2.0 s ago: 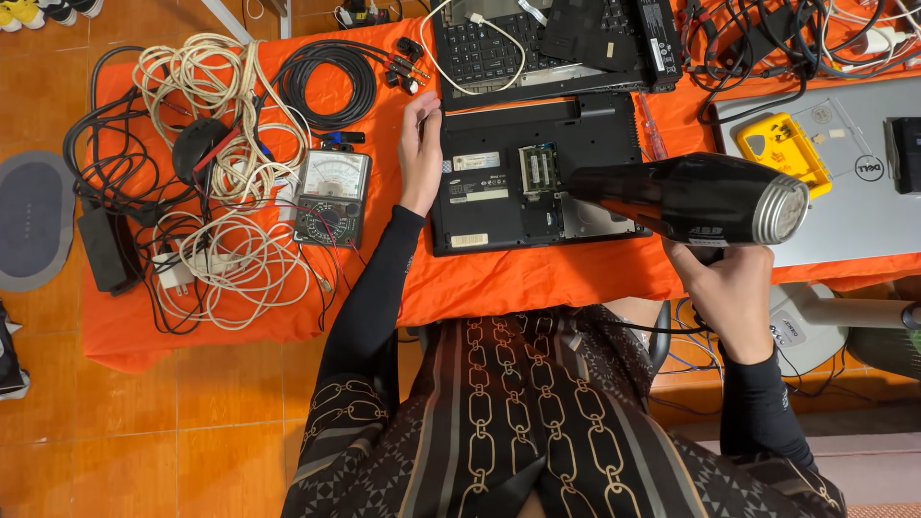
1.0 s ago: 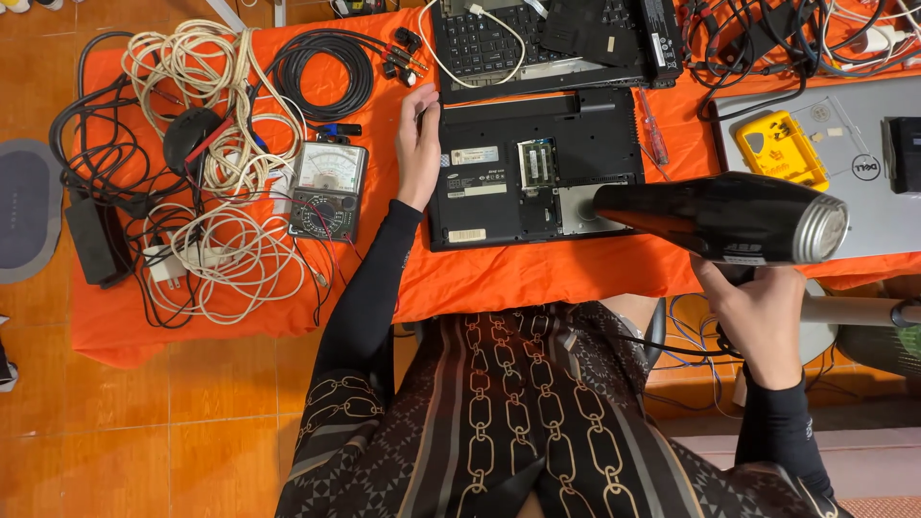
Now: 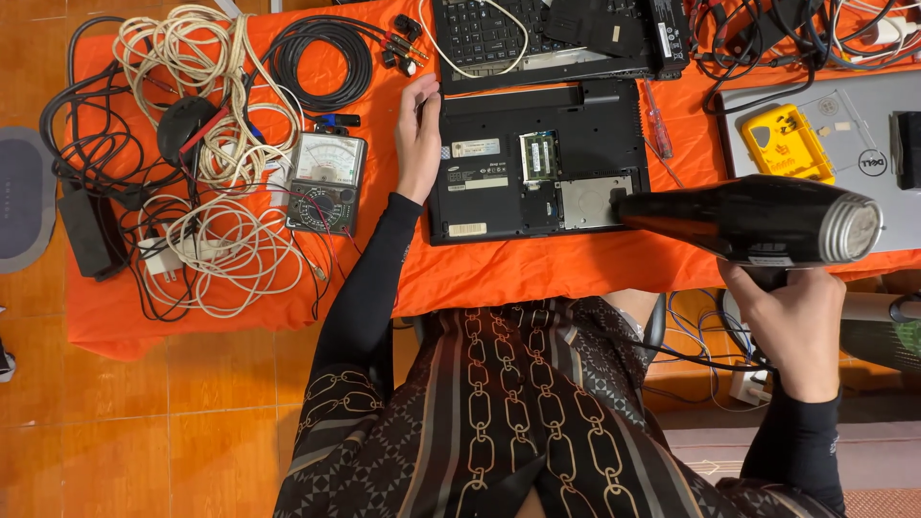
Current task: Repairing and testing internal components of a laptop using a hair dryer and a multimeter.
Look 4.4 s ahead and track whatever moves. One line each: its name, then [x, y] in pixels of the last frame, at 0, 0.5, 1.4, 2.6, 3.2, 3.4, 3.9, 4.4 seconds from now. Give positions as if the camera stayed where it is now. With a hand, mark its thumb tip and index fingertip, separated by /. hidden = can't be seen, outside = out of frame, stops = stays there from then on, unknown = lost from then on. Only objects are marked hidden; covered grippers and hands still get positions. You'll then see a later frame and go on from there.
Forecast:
black hair dryer: [760, 222] [763, 220] [774, 222] [779, 219] [773, 218] stops

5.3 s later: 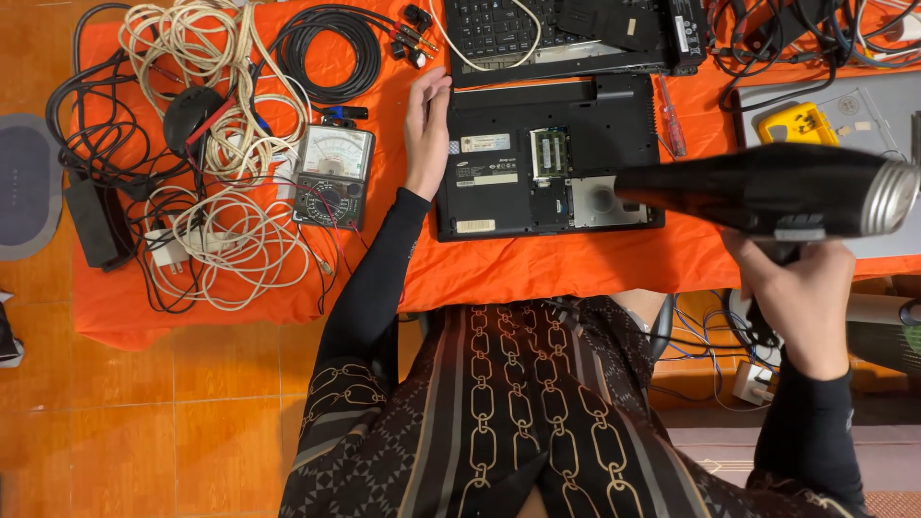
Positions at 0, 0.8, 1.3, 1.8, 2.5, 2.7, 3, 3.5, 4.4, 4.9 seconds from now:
black hair dryer: [780, 191] outside outside [376, 5] [358, 19] stops
left hand: [440, 90]/[442, 71] [365, 81]/[350, 58] [365, 75]/[348, 55] [367, 76]/[355, 53] [385, 82]/[374, 59] [412, 88]/[403, 63] [436, 101]/[436, 83] [447, 105]/[439, 89] [445, 106]/[444, 89] [448, 104]/[449, 76]
right hand: [731, 232]/[736, 248] [437, 2]/[447, 13] [400, 24]/[408, 42] [373, 30]/[383, 46] [435, 73]/[429, 60] [522, 67]/[508, 51] [615, 57]/[602, 47] [619, 76]/[606, 63] [618, 73]/[603, 61] [630, 61]/[614, 53]

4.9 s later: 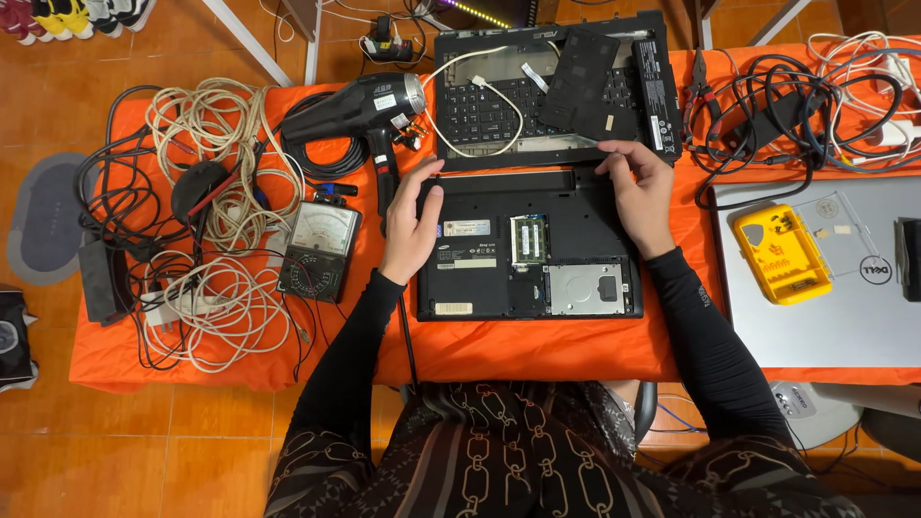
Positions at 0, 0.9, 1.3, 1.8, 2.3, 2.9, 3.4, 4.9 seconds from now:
left hand: [438, 190]/[441, 165] [423, 189]/[424, 163] [415, 185]/[420, 164] [411, 184]/[414, 170] [414, 188]/[422, 182] [406, 188]/[417, 186] [405, 187]/[417, 186] [429, 198]/[441, 198]
right hand: [613, 156]/[599, 148] [632, 149]/[619, 145] [631, 147]/[619, 143] [630, 146]/[617, 143] [634, 145]/[621, 141] [630, 150]/[615, 146] [627, 152]/[613, 148] [612, 157]/[597, 154]

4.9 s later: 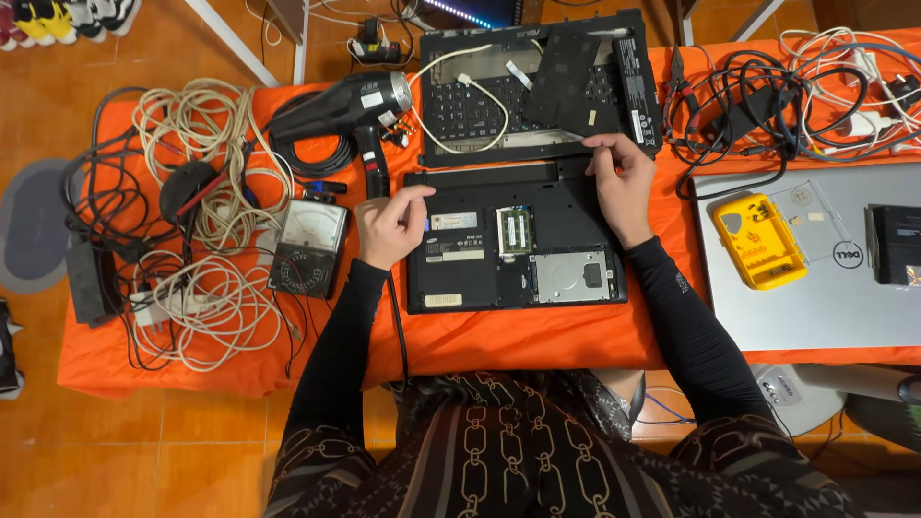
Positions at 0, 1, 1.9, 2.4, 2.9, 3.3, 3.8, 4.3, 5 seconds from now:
left hand: [415, 192]/[428, 191] [419, 189]/[432, 188] [420, 188]/[432, 186] [453, 205]/[449, 174] [481, 244]/[466, 197] [515, 303]/[483, 248] [524, 305]/[489, 250] [523, 299]/[490, 254] [527, 303]/[510, 266]
right hand: [600, 145]/[585, 142] [596, 141]/[581, 138] [594, 143]/[578, 140] [597, 142]/[581, 139] [620, 156]/[604, 150] [624, 231]/[620, 212] [618, 261]/[618, 241] [626, 272]/[619, 239] [607, 273]/[607, 242]

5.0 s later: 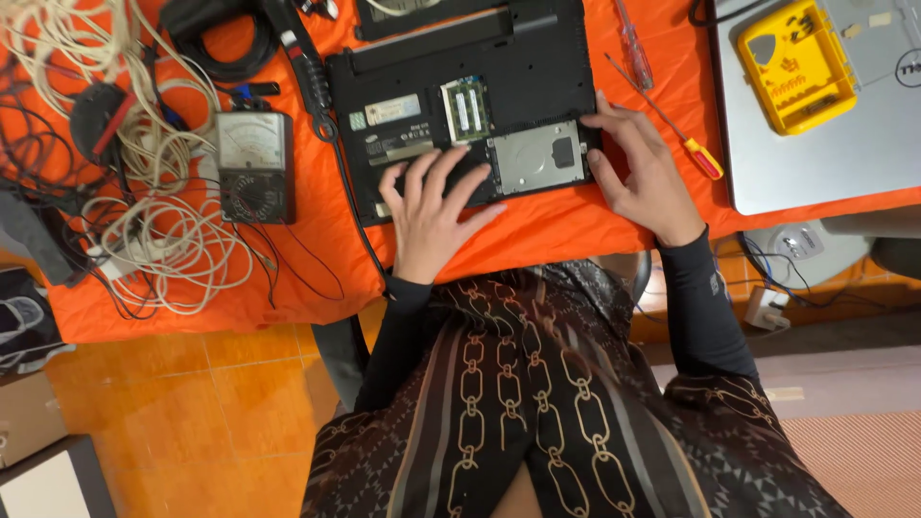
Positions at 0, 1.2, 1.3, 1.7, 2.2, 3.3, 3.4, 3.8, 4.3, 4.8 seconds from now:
red multimeter probe: [111, 127] hidden hidden hidden hidden [45, 104] [91, 100] [489, 140] [534, 121] [557, 135]
black multimeter probe: hidden hidden hidden hidden hidden [27, 177] [68, 183] [257, 161] [503, 132] [488, 125]
left hand: [504, 207]/[477, 165] [490, 193]/[466, 150] [493, 193]/[463, 142] [501, 212]/[452, 142] [138, 152]/[122, 161] [26, 139]/[9, 115] [66, 130]/[54, 110] [425, 161]/[464, 139] [484, 162]/[516, 126] [500, 143]/[499, 125]
right hand: [593, 157]/[590, 117] [583, 159]/[578, 128] [581, 158]/[578, 127] [576, 174]/[583, 135] [582, 179]/[594, 144] [587, 185]/[599, 139] [590, 168]/[601, 120] [490, 152]/[475, 81] [540, 131]/[537, 105] [548, 129]/[533, 103]

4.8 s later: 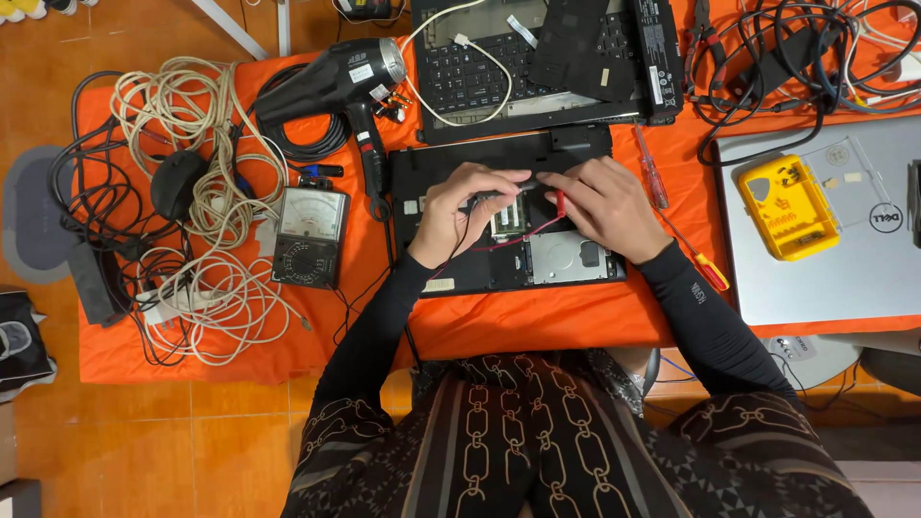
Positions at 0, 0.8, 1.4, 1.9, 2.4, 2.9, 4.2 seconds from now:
red multimeter probe: [560, 204] [599, 277] [558, 270] [556, 274] [553, 282] [560, 281] [561, 278]
black multimeter probe: [507, 190] [502, 211] [525, 211] [535, 209] [530, 223] stops
left hand: [515, 205]/[516, 191] [512, 222]/[509, 225] [532, 223]/[522, 216] [538, 231]/[536, 216] [535, 236]/[531, 226] stops
right hand: [553, 198]/[543, 177] [579, 266]/[569, 264] [538, 259]/[535, 262] [531, 264]/[528, 266] stops

